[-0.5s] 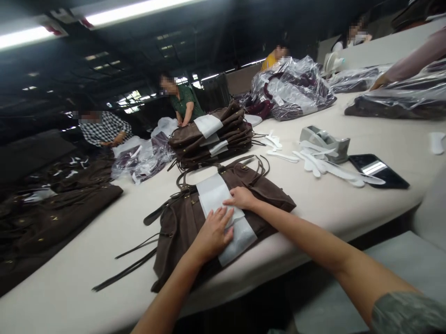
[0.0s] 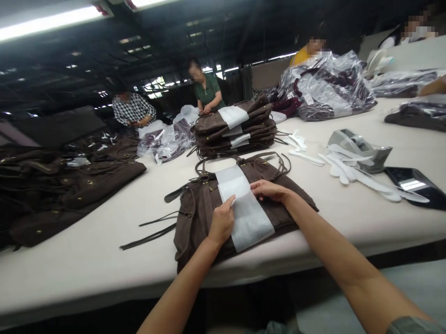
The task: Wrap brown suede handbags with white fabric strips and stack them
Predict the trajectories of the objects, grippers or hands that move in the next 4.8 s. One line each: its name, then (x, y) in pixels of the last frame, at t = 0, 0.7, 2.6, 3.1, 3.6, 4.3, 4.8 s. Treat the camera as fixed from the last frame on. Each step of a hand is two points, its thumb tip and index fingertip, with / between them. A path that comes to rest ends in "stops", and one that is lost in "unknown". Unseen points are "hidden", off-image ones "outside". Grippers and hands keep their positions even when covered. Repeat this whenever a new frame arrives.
piece of clear tape: hidden hidden hidden hidden (383, 167) (250, 208) (252, 216)
right hand: (248, 195)/(248, 197) (246, 194)/(253, 198) (372, 137)/(378, 142) (382, 131)/(385, 137) (399, 165)/(397, 169) (250, 207)/(253, 212) (248, 212)/(254, 212)

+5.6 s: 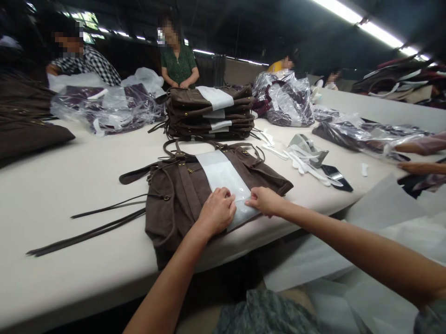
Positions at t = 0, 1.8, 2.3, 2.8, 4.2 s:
piece of clear tape: (242, 200) hidden (283, 177) stops
piece of clear tape: hidden (325, 153) (313, 162) (234, 197) (226, 203)
right hand: (247, 204)/(253, 205) (327, 150)/(326, 155) (317, 155)/(312, 160) (233, 190)/(233, 197) (231, 208)/(221, 196)

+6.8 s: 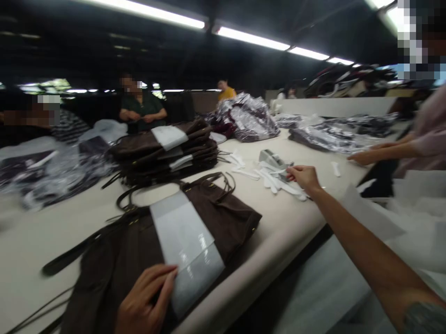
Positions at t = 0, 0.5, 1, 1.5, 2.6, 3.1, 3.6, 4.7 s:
brown suede handbag bundle: (171, 255) (171, 255) (171, 255) (171, 255) (184, 256) (186, 255) (190, 254) (184, 273)
white fabric strip: (185, 249) (159, 263) (146, 275) (157, 272) (187, 259) (189, 254) (192, 248) (186, 268)
piece of clear tape: (284, 173) (174, 271) (179, 277) (180, 288) hidden hidden hidden hidden
left hand: (176, 280)/(185, 276) (169, 304)/(178, 282) (167, 307)/(177, 291) (167, 307)/(171, 283) (86, 317)/(93, 325) unknown
right hand: (288, 169)/(286, 174) (170, 267)/(171, 277) (178, 270)/(178, 270) (191, 295)/(199, 294) (166, 253)/(169, 222) unknown

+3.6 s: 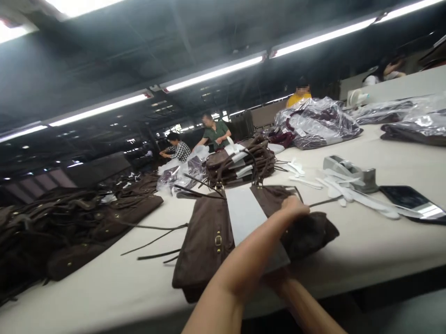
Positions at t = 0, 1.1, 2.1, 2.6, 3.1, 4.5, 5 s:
white fabric strip: (252, 225) (249, 237) (249, 237) (249, 237) (245, 240) stops
left hand: (310, 207)/(303, 205) (223, 249)/(225, 242) (198, 304)/(210, 281) (187, 286)/(201, 262) unknown
right hand: (246, 247)/(249, 248) (250, 229)/(246, 220) (251, 298)/(236, 273) (326, 254)/(303, 245) (310, 215)/(304, 217) unknown

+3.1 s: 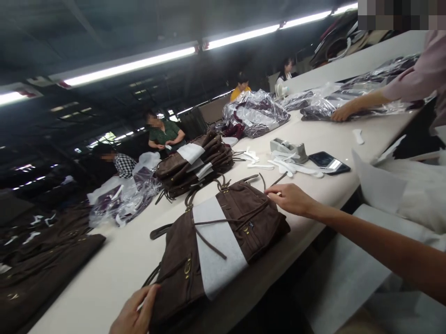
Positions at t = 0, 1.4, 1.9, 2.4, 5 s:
brown suede handbag bundle: (217, 243) (224, 239) (225, 240) (223, 242) (210, 249)

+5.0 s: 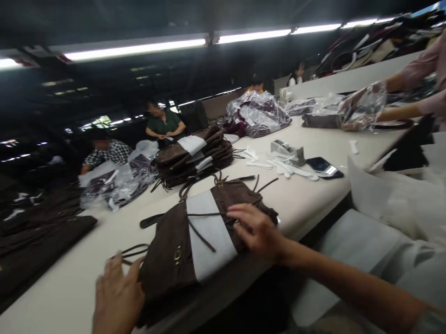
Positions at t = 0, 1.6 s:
right hand: (236, 226)/(226, 217) (232, 179)/(236, 182)

